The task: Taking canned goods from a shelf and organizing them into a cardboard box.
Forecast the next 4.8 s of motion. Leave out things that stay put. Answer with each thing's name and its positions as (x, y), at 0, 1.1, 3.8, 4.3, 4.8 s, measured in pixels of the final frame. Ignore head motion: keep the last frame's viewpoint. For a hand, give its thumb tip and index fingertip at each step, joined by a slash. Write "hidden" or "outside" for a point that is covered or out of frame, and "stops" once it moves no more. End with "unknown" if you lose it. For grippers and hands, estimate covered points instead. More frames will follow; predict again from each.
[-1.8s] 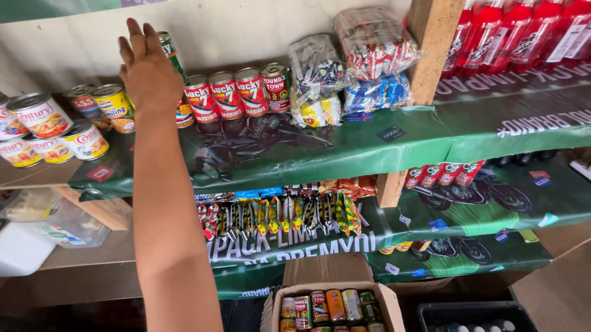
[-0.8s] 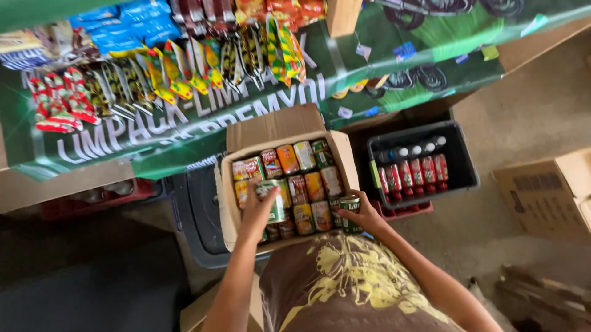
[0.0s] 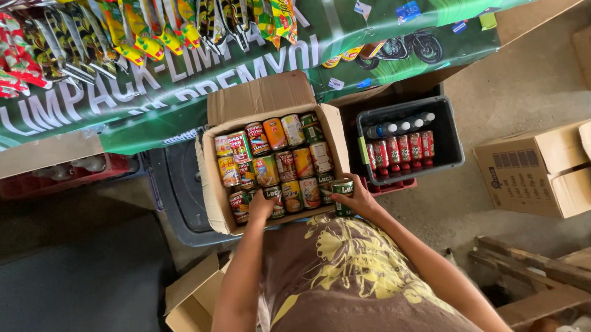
green Lucky 7 sardine can: (343, 196) (259, 181) stops
left hand: (279, 198)/(264, 193) (273, 184)/(254, 179) unknown
right hand: (333, 197)/(345, 173) (335, 194)/(331, 187) unknown

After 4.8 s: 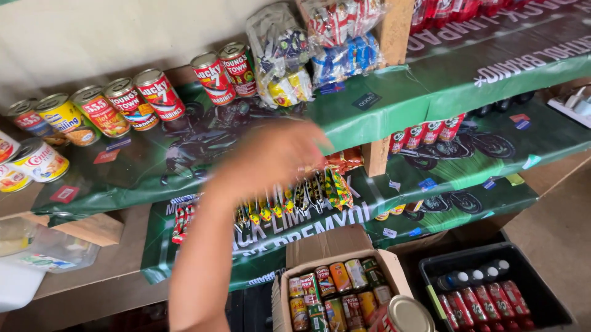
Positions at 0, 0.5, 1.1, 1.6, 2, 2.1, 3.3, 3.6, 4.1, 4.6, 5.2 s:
red Lucky 7 sardine can: hidden hidden outside outside outside outside outside (392, 331) (394, 331) (396, 331) (425, 331)
red Lucky 7 sardine can: (213, 79) (216, 90) (231, 275) outside outside outside outside stops
yellow-labeled can: outside outside outside outside outside outside outside outside (326, 328) outside outside
left hand: (309, 162)/(320, 152) (218, 83)/(196, 58) (249, 259)/(213, 244) outside outside outside outside/(334, 319) outside/(357, 314) outside/(331, 318) outside/(323, 327) outside/(374, 320)

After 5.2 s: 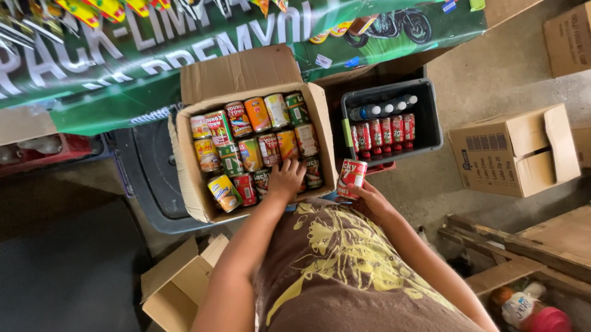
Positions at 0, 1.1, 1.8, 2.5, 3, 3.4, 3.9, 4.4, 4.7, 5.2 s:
red Lucky 7 sardine can: (351, 179) (350, 181) (311, 157) (308, 160) (312, 163) (317, 171) (316, 171) (321, 169) stops
yellow-labeled can: (224, 193) (224, 193) (224, 193) (224, 193) (224, 193) (224, 193) (224, 193) (224, 193) (222, 190) (228, 170)
left hand: (299, 178)/(301, 166) (294, 172)/(288, 161) (289, 175)/(286, 160) (295, 179)/(298, 162) (303, 178)/(300, 161) (302, 180)/(295, 157) (299, 175)/(311, 156) (315, 187)/(312, 160) (268, 193)/(252, 157) (231, 186)/(223, 150)
right hand: (351, 186)/(345, 179) (348, 191)/(347, 176) (308, 164)/(308, 161) (307, 165)/(304, 158) (305, 175)/(330, 162) (315, 180)/(329, 154) (328, 184)/(322, 164) (331, 184)/(326, 163) (329, 183)/(330, 163) (362, 205)/(359, 192)

